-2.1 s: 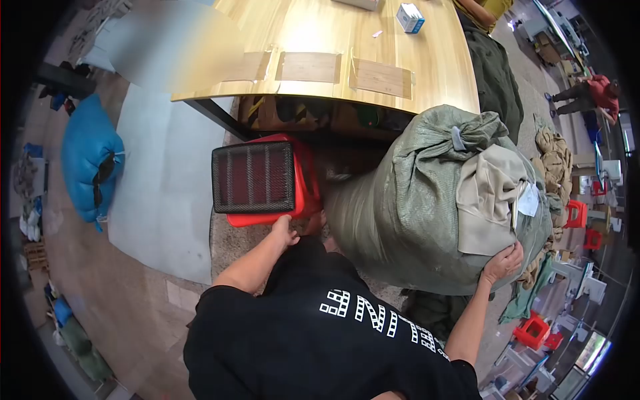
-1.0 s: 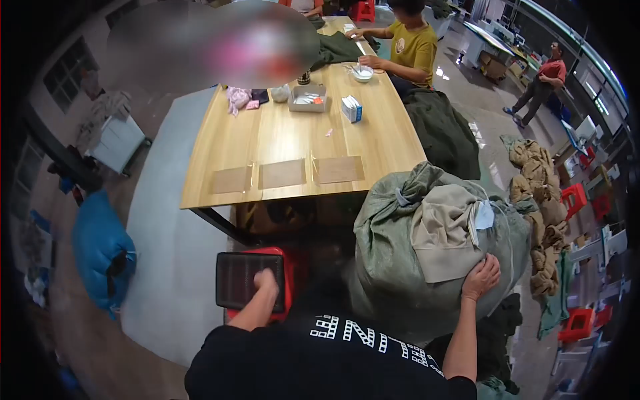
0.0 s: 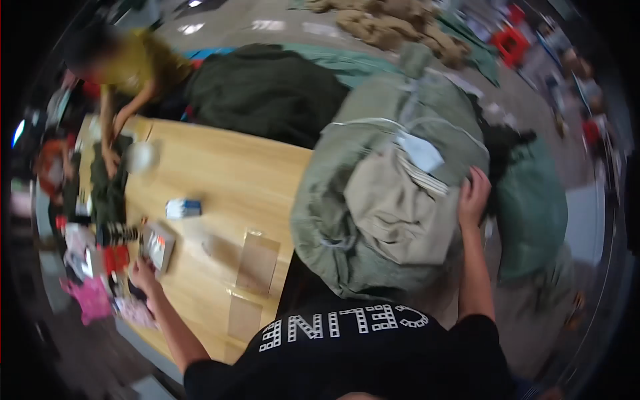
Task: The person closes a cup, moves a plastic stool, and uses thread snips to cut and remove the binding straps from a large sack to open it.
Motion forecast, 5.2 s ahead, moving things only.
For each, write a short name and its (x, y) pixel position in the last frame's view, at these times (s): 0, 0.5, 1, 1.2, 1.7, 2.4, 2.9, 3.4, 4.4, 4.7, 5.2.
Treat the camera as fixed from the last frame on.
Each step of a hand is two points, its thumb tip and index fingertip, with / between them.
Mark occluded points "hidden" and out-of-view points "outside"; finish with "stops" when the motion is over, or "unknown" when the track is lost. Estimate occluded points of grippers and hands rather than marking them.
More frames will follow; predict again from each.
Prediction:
black thread snips: (140, 254) (487, 210) (480, 149) (438, 151) (409, 159) (412, 148) (416, 150) (435, 165) (375, 238) (351, 259) (402, 319)
large grey-green woven sack: (392, 180) (404, 180) (404, 180) (404, 180) (404, 180) (404, 180) (404, 180) (404, 180) (398, 200) (402, 212) (407, 262)
white binding cord: (400, 125) (400, 125) (443, 124) (435, 122) (436, 122) (438, 118) (437, 117) (445, 105) (360, 137) stops
grey-blue fabric binding strap: (338, 243) (338, 243) (338, 243) (338, 243) hidden hidden hidden hidden (328, 236) (335, 228) (363, 277)
left hand: (138, 253)/(142, 253) (470, 213)/(475, 213) (413, 146)/(398, 127) (401, 147)/(393, 137) (397, 139)/(399, 140) (396, 146)/(398, 146) (398, 144)/(396, 144) (398, 102)/(397, 106) (298, 250)/(301, 252) (307, 265)/(313, 265) (311, 253)/(322, 238)
right hand: (468, 182)/(473, 170) (482, 216)/(467, 212) (475, 147)/(462, 143) (431, 150)/(420, 156) (415, 152)/(401, 163) (419, 141)/(408, 151) (422, 146)/(409, 154) (432, 164)/(423, 166) (359, 244)/(357, 229) (342, 264)/(346, 261) (390, 329)/(383, 328)

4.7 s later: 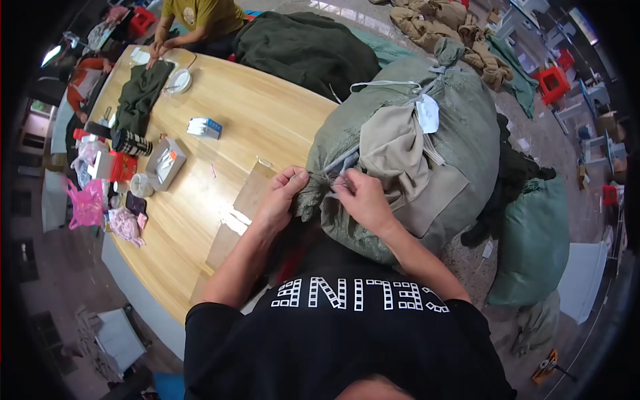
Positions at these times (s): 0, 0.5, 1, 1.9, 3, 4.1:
black thread snips: (347, 183) (384, 241) (439, 136) (281, 73) (380, 196) (361, 200)
large grey-green woven sack: (405, 155) (399, 170) (390, 173) (404, 168) (406, 145) (399, 149)
grey-blue fabric binding strap: (340, 166) (353, 210) (372, 162) (292, 121) (370, 176) (354, 175)
left hand: (305, 173)/(310, 176) (312, 153)/(325, 148) (345, 208)/(343, 173) (332, 194)/(338, 190) (360, 189)/(357, 188) (340, 191)/(340, 190)
right hand: (338, 185)/(342, 185) (369, 251)/(362, 246) (406, 153)/(403, 127) (267, 96)/(259, 87) (368, 200)/(368, 196) (354, 206)/(350, 203)

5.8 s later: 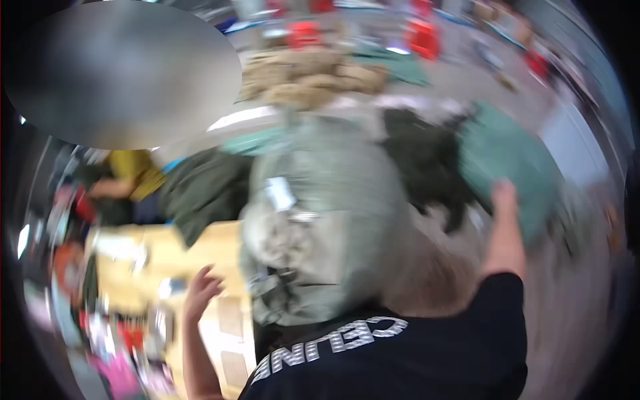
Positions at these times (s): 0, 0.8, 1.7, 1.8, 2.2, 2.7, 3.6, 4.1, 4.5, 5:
black thread snips: hidden hidden hidden hidden hidden hidden hidden (328, 232) (267, 265) (255, 268)
large grey-green woven sack: (322, 220) (322, 220) (322, 220) (322, 220) (322, 220) (322, 220) (322, 220) (322, 220) (312, 226) (310, 227)
grey-blue fabric binding strap: hidden (252, 281) (252, 281) (252, 281) hidden hidden hidden hidden (267, 278) (275, 269)
right hand: (496, 184)/(498, 185) (265, 213)/(261, 207) unknown

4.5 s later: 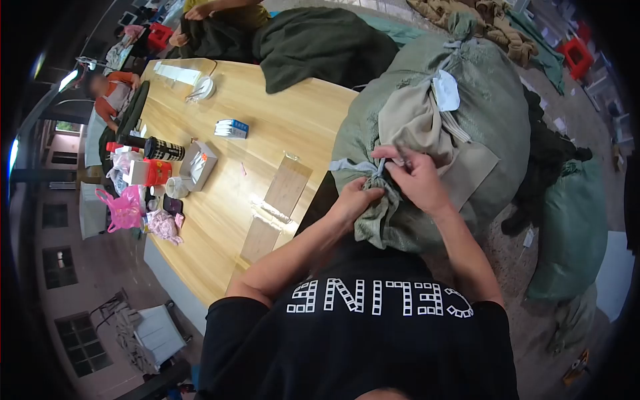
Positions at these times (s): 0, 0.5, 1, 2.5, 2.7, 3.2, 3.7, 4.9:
black thread snips: (405, 163) (382, 155) (396, 171) hidden (380, 168) (389, 177) (378, 173) (377, 183)
large grey-green woven sack: (432, 142) (428, 143) (434, 136) (427, 143) (427, 142) (430, 140) (429, 126) (436, 130)
grey-blue fabric binding strap: (364, 168) (374, 162) (392, 158) (386, 150) (380, 155) (386, 163) (380, 155) (382, 167)
left hand: (382, 189)/(385, 184) (362, 169)/(361, 166) (373, 175)/(372, 170) (364, 173)/(364, 173) (364, 168)/(364, 167) (368, 177)/(369, 170) stops
right hand: (393, 165)/(384, 153) (379, 159)/(381, 159) (380, 170)/(388, 168) (452, 123)/(441, 123) (380, 175)/(389, 169) (382, 187)/(383, 184) (372, 176)/(374, 173) (374, 180)/(374, 175)

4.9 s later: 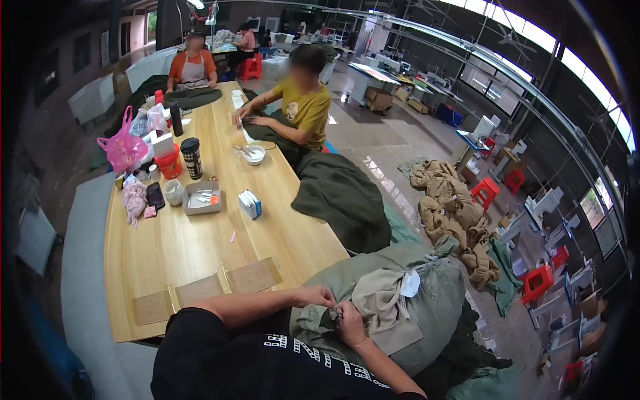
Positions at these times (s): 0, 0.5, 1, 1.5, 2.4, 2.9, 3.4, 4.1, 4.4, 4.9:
black thread snips: (338, 315) (341, 313) (343, 315) (340, 316) (349, 309) (364, 302) (394, 313) (400, 301) (397, 312) (421, 354)
large grey-green woven sack: (388, 305) (389, 303) (389, 305) (389, 302) (390, 306) (389, 305) (371, 306) (360, 305) (360, 305) (387, 314)
grey-blue fabric binding strap: (333, 311) (335, 307) (337, 306) (336, 309) (341, 305) (339, 300) (353, 304) (358, 305) (362, 311) (382, 342)
left hand: (332, 308)/(332, 309) (336, 304)/(333, 307) (334, 303)/(334, 306) (337, 305)/(335, 308) (336, 304)/(333, 307) (334, 306)/(333, 307) (326, 297)/(326, 298) unknown
right hand: (337, 312)/(339, 309) (338, 314)/(339, 306) (343, 312)/(343, 308) (341, 316)/(342, 309) (343, 308)/(344, 307) (350, 306)/(350, 305) (381, 316)/(382, 309) (382, 301)/(377, 294) (380, 320)/(379, 309) (410, 357)/(411, 351)

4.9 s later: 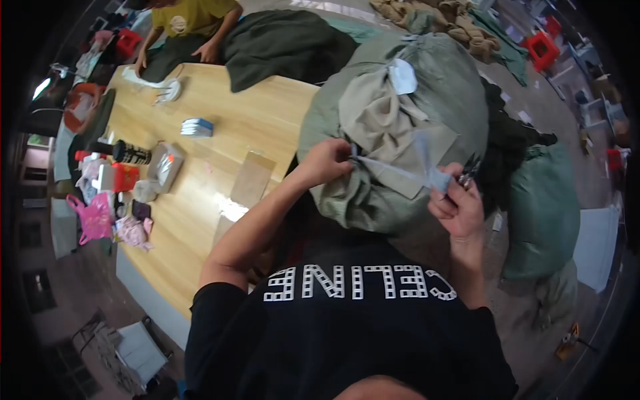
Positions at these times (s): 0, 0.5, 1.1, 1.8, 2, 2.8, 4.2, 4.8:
black thread snips: (468, 173) (465, 137) (472, 158) (372, 165) (377, 145) (309, 186) (280, 194) (463, 199)
large grey-green woven sack: (396, 130) (398, 130) (455, 154) (414, 130) (406, 129) (372, 123) (372, 123) (413, 133)
grey-blue fabric binding strap: (410, 170) (382, 154) (348, 158) (337, 148) (303, 206) (304, 186) (261, 232) (427, 215)
left hand: (350, 165)/(351, 154) (346, 160)/(346, 160) (281, 182)/(282, 183) (299, 172)/(305, 168) (300, 237)/(315, 242) (359, 197)/(365, 179) (123, 140)/(115, 127) (335, 152)/(319, 138)
right hand: (456, 182)/(452, 173) (450, 135)/(435, 128) (464, 159)/(447, 156) (358, 172)/(352, 160) (351, 170)/(340, 165) (293, 198)/(290, 190) (282, 217)/(275, 220) (455, 215)/(450, 222)

